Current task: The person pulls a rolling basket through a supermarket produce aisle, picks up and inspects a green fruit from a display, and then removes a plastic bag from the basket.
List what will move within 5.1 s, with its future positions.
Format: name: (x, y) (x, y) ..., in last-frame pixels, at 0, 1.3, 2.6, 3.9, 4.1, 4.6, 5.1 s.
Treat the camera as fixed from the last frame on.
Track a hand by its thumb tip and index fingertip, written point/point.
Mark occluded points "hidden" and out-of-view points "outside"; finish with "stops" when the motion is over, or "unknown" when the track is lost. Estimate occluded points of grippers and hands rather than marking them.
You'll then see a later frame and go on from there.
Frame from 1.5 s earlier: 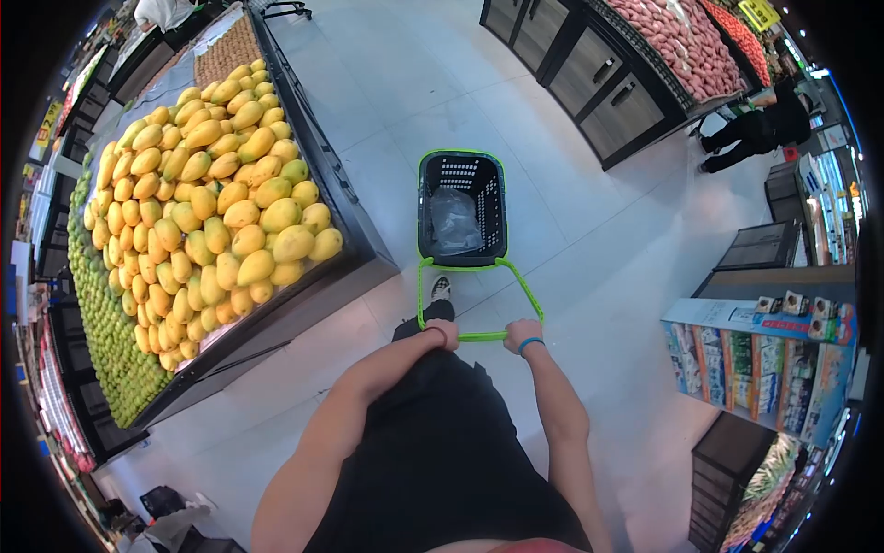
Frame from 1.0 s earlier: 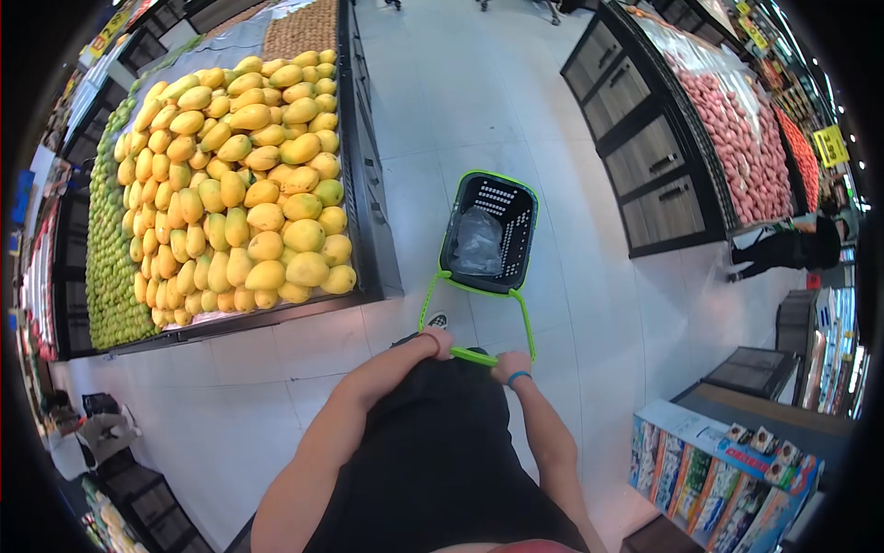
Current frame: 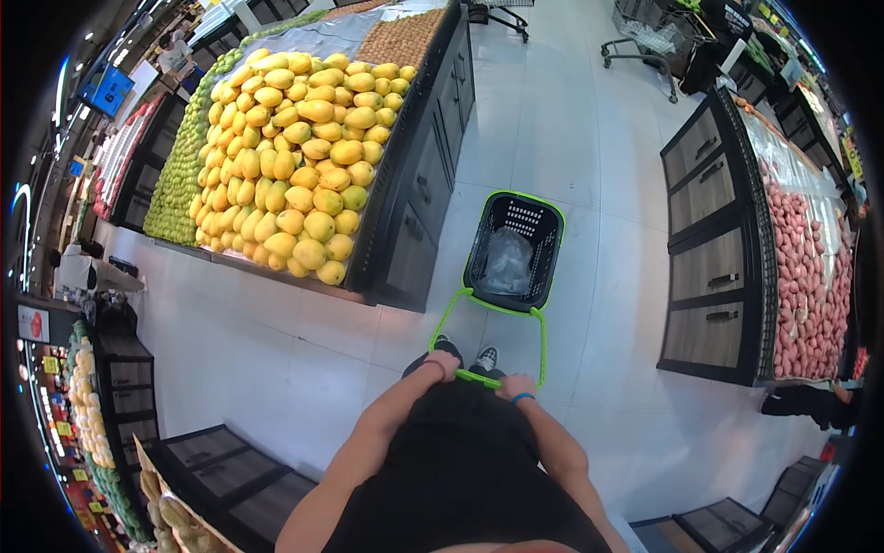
black rolling basket with green handle: (514, 253) (513, 169) (512, 107) (491, 64) (495, 59) (504, 46) (499, 35)
clear plastic bag: (506, 263) (504, 179) (511, 114) (487, 69) (491, 64) (500, 51) (496, 39)
left hand: (450, 375)/(450, 369) (480, 276)/(479, 273) (508, 189)/(508, 190) (482, 115)/(481, 118) (485, 108)/(481, 112) (499, 84)/(498, 88) (503, 68)/(502, 73)
right hand: (501, 390)/(505, 386) (531, 285)/(536, 284) (551, 196)/(554, 199) (519, 113)/(521, 118) (520, 106)/(523, 111) (534, 92)/(536, 97) (534, 68)/(537, 73)

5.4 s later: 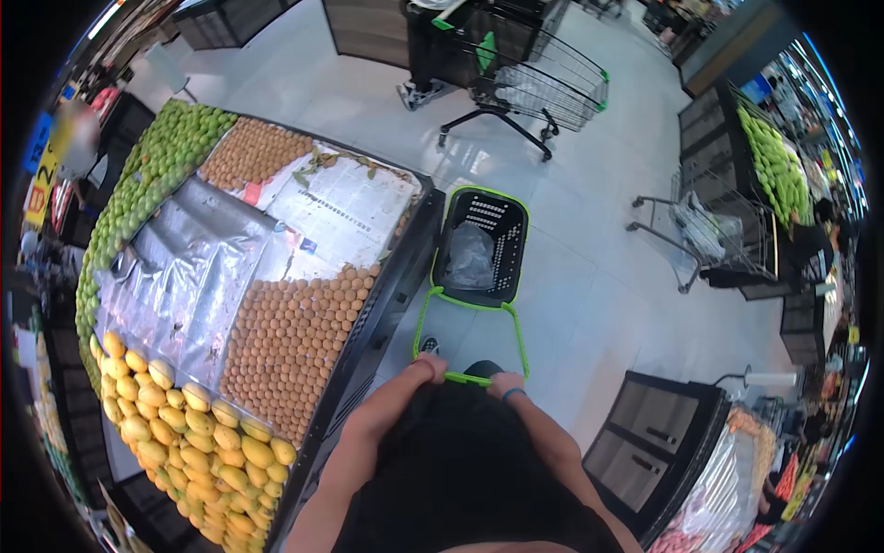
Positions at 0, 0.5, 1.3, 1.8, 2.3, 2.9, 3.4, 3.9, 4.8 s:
black rolling basket with green handle: (481, 247) (495, 223) (503, 191) (489, 165) (473, 145) (454, 136) (424, 131) (379, 129) (334, 104)
clear plastic bag: (470, 256) (488, 230) (507, 198) (492, 170) (474, 149) (462, 137) (432, 132) (380, 132) (332, 102)
left hand: (441, 379)/(438, 373) (481, 357)/(477, 352) (541, 306)/(533, 304) (530, 270)/(519, 274) (521, 242)/(512, 248) (530, 210)/(522, 218) (518, 190)/(510, 199) (482, 157)/(477, 167) (400, 124)/(397, 127)
right hand: (492, 389)/(495, 387) (530, 354)/(535, 351) (579, 284)/(578, 283) (568, 246)/(568, 247) (558, 212)/(560, 212) (551, 171)/(550, 171) (533, 154)/(532, 154) (495, 126)/(495, 127) (416, 92)/(417, 89)

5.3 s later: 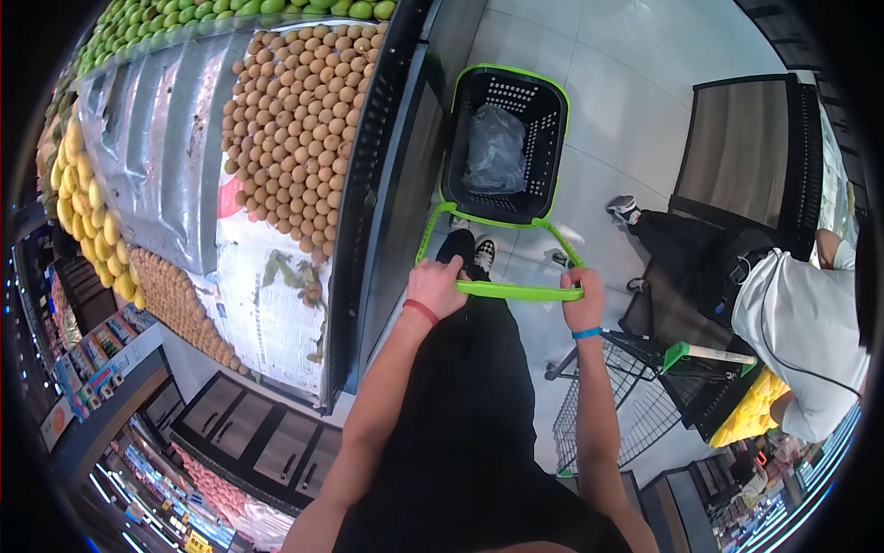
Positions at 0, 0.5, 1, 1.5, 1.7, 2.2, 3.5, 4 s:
black rolling basket with green handle: (506, 148) (492, 116) (503, 138) (503, 145) (501, 149) (503, 150) (501, 146) (513, 128)
clear plastic bag: (495, 151) (479, 117) (493, 135) (502, 137) (501, 141) (506, 139) (499, 168) (502, 194)
left hand: (462, 275)/(456, 273) (441, 181)/(430, 171) (448, 139)/(445, 139) (454, 130)/(447, 129) (454, 132)/(447, 128) (484, 141)/(481, 126) (461, 168)/(473, 171) (459, 195)/(475, 195)
right hand: (567, 277)/(574, 281) (577, 207)/(573, 210) (566, 174)/(563, 174) (555, 154)/(560, 152) (553, 153)/(559, 150) (550, 157)/(559, 155) (549, 157)/(557, 155) (529, 193)/(540, 186)

